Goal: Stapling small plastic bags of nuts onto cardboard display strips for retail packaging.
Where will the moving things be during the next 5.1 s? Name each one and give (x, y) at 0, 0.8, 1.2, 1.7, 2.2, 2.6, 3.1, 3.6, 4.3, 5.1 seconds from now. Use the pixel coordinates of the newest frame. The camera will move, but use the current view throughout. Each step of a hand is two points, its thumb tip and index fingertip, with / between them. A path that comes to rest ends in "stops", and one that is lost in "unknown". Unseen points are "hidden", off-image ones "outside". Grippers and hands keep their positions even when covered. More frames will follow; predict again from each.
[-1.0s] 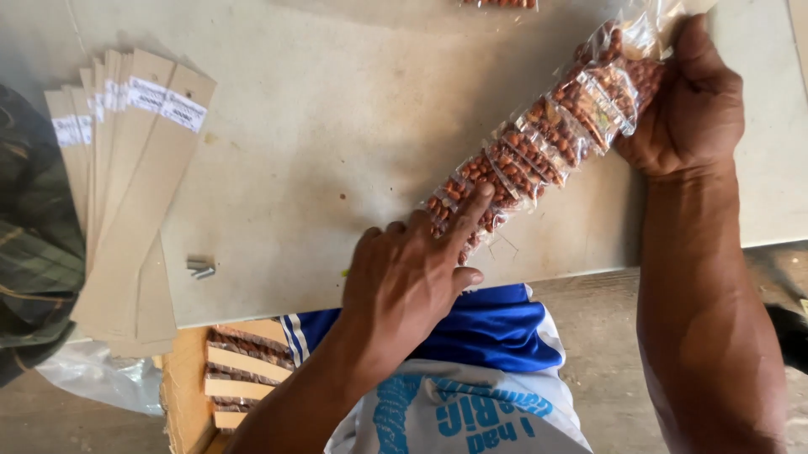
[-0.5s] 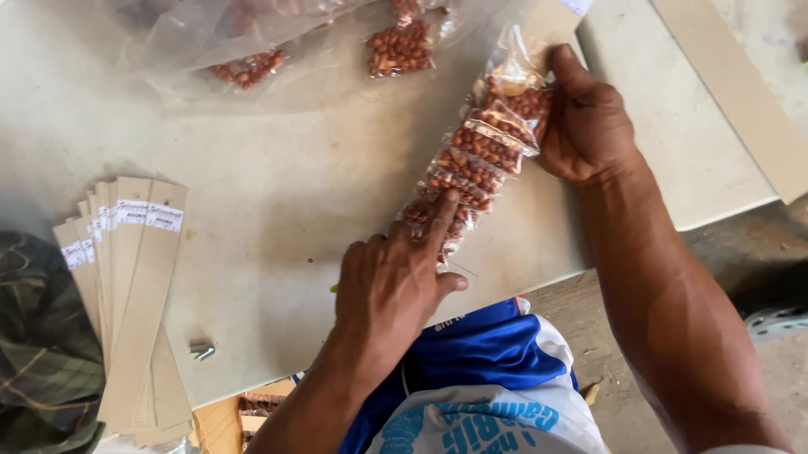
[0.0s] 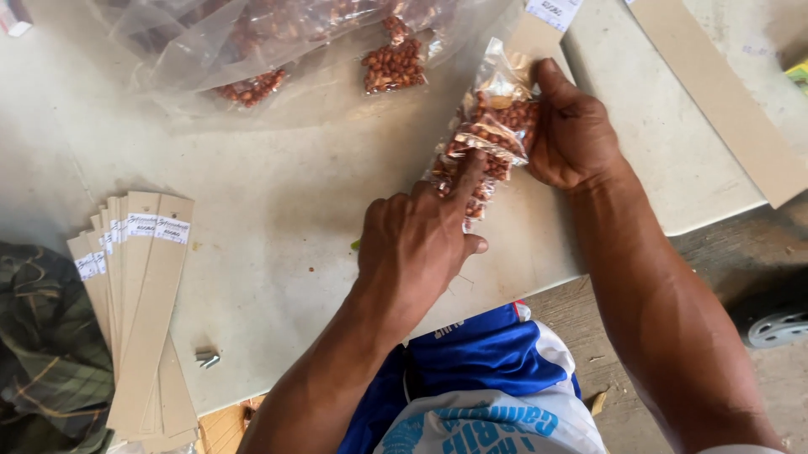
cardboard display strip with peanut bags: (490, 136) (472, 154) (475, 154) (445, 162) (417, 211) (419, 223) (424, 190) (372, 196) outside outside
lime green stapler: (356, 246) (351, 63) (325, 139) (401, 166) (311, 212) (296, 224) (243, 375) (390, 427) hidden hidden
small clear bag of peanuts: (393, 66) (399, 61) (367, 100) (462, 155) (424, 229) (420, 243) (431, 200) (391, 202) outside outside
left hand: (483, 246)/(477, 152) (396, 49)/(350, 57) (375, 106)/(338, 85) (453, 168)/(398, 85) (377, 199)/(354, 184) (367, 201)/(334, 211) (249, 321)/(246, 286) (409, 418)/(397, 403) unknown
right hand: (537, 63)/(509, 59) (548, 53)/(503, 46) (546, 63)/(515, 42) (546, 101)/(475, 103) (449, 179)/(456, 205) (440, 186)/(432, 198) (454, 153)/(455, 176) (398, 155)/(436, 211) outside outside

